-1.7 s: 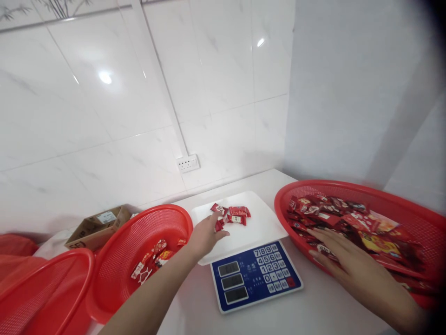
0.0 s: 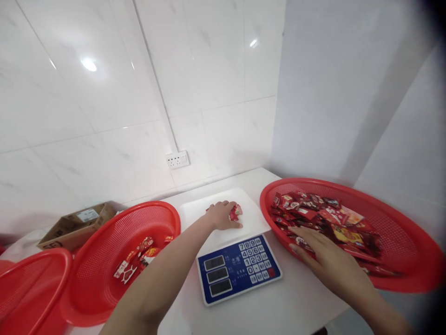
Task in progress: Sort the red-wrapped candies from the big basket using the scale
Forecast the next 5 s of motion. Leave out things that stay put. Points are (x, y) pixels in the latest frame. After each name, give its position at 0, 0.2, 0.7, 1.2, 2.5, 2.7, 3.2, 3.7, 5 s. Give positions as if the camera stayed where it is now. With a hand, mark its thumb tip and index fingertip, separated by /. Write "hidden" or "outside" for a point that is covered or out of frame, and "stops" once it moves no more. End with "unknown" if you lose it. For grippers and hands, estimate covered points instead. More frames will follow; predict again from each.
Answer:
long red candy bar: (237, 209) (235, 209) (233, 206) (223, 206) (235, 227) stops
square red packet with white logo: hidden hidden hidden (217, 227) (198, 236) (198, 236) (198, 236) (199, 236) (118, 299)
red and white candy packet: hidden hidden hidden hidden (190, 210) (193, 213) (140, 228) hidden hidden
left hand: (242, 227)/(238, 206) (237, 227)/(235, 204) (232, 213)/(231, 206) (228, 215)/(224, 204) (195, 218)/(193, 203) (195, 218)/(194, 206) (139, 221)/(144, 213) (189, 241)/(197, 228) (214, 213)/(212, 213)

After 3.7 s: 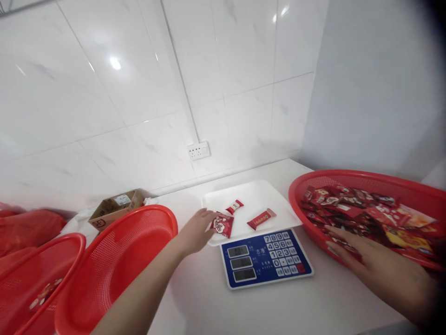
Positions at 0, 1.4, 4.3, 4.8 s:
square red packet with white logo: (222, 224) (154, 270) stops
left hand: (213, 228)/(220, 217) (237, 203)/(235, 203) (164, 221)/(163, 217) (273, 225)/(269, 208)

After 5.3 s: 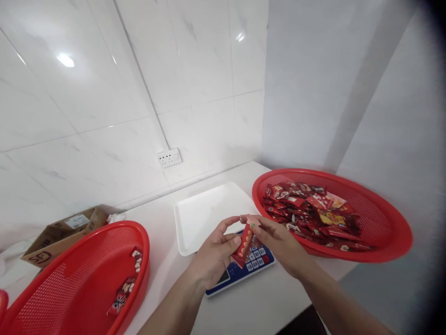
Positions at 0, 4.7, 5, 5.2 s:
red and yellow snack packet: hidden hidden (303, 179) (290, 171)
red and yellow snack packet: hidden hidden (325, 190) (308, 185)
left hand: (243, 236)/(241, 218) (197, 227)/(196, 223) stops
right hand: (251, 225)/(239, 220) (323, 207)/(313, 199) (316, 182)/(308, 189) (306, 177)/(297, 183)

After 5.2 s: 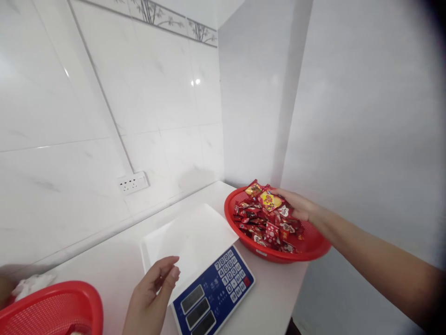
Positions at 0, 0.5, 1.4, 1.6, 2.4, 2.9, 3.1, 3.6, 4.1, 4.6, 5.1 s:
red and yellow snack packet: (254, 190) (171, 252) (152, 251) (162, 251) (159, 255) (154, 258) (155, 257) (167, 262) (171, 255) (115, 254) (170, 261)
red and yellow snack packet: (270, 201) (200, 258) (192, 242) stops
dark red packet with white logo: (283, 211) (217, 266) hidden hidden hidden hidden hidden hidden (200, 257) (215, 230) (215, 231)
left hand: (179, 265)/(177, 260) (163, 259)/(167, 246) (152, 261)/(149, 255) (153, 258)/(155, 256) (144, 258)/(148, 261) (138, 259)/(141, 261) (136, 259)/(140, 262) (150, 258)/(154, 263) (154, 256)/(156, 253) (111, 267)/(110, 258) (155, 259)/(150, 248)
right hand: (266, 194)/(260, 200) (196, 239)/(188, 252) (179, 241)/(179, 237) (171, 250)/(174, 250) (172, 245)/(178, 253) (174, 262)/(168, 244) (174, 269)/(166, 252) (180, 243)/(182, 247) (187, 234)/(188, 238) (213, 221)/(214, 214) (213, 220)/(215, 215)

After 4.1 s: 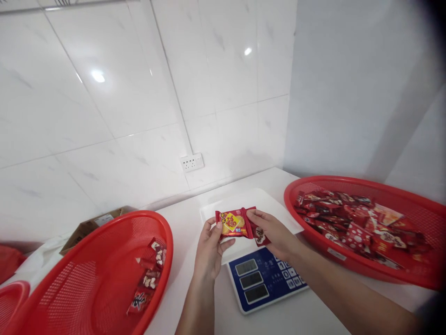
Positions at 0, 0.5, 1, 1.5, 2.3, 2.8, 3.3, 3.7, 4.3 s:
red and yellow snack packet: (231, 223) (187, 212) (228, 229) (224, 228) (224, 228) (227, 228) (221, 227) (233, 228) (235, 232)
dark red packet with white logo: (259, 233) (275, 213) (276, 214) (255, 230) (332, 235) hidden hidden hidden hidden
left hand: (217, 220)/(217, 219) (185, 220)/(184, 213) (216, 223)/(211, 214) (249, 235)/(248, 231) (224, 237)/(227, 228) (221, 231)/(222, 222) (239, 230)/(236, 218) (222, 223)/(225, 225) (224, 225)/(223, 232)
right hand: (246, 209)/(246, 214) (273, 203)/(275, 197) (274, 203)/(276, 199) (258, 219)/(259, 220) (330, 236)/(317, 224) (250, 226)/(242, 208) (243, 218)/(240, 212) (246, 219)/(245, 225) (249, 223)/(248, 230)

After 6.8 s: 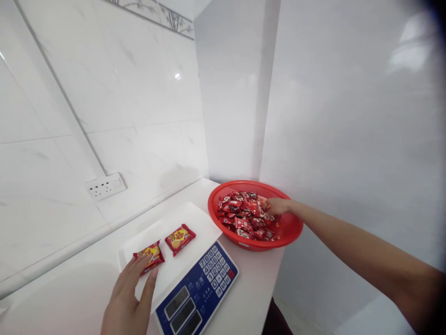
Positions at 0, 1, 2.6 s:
left hand: (153, 272)/(151, 258) (171, 263)/(167, 246) outside
right hand: (258, 211)/(262, 210) (251, 206)/(252, 207) (246, 196)/(244, 195)

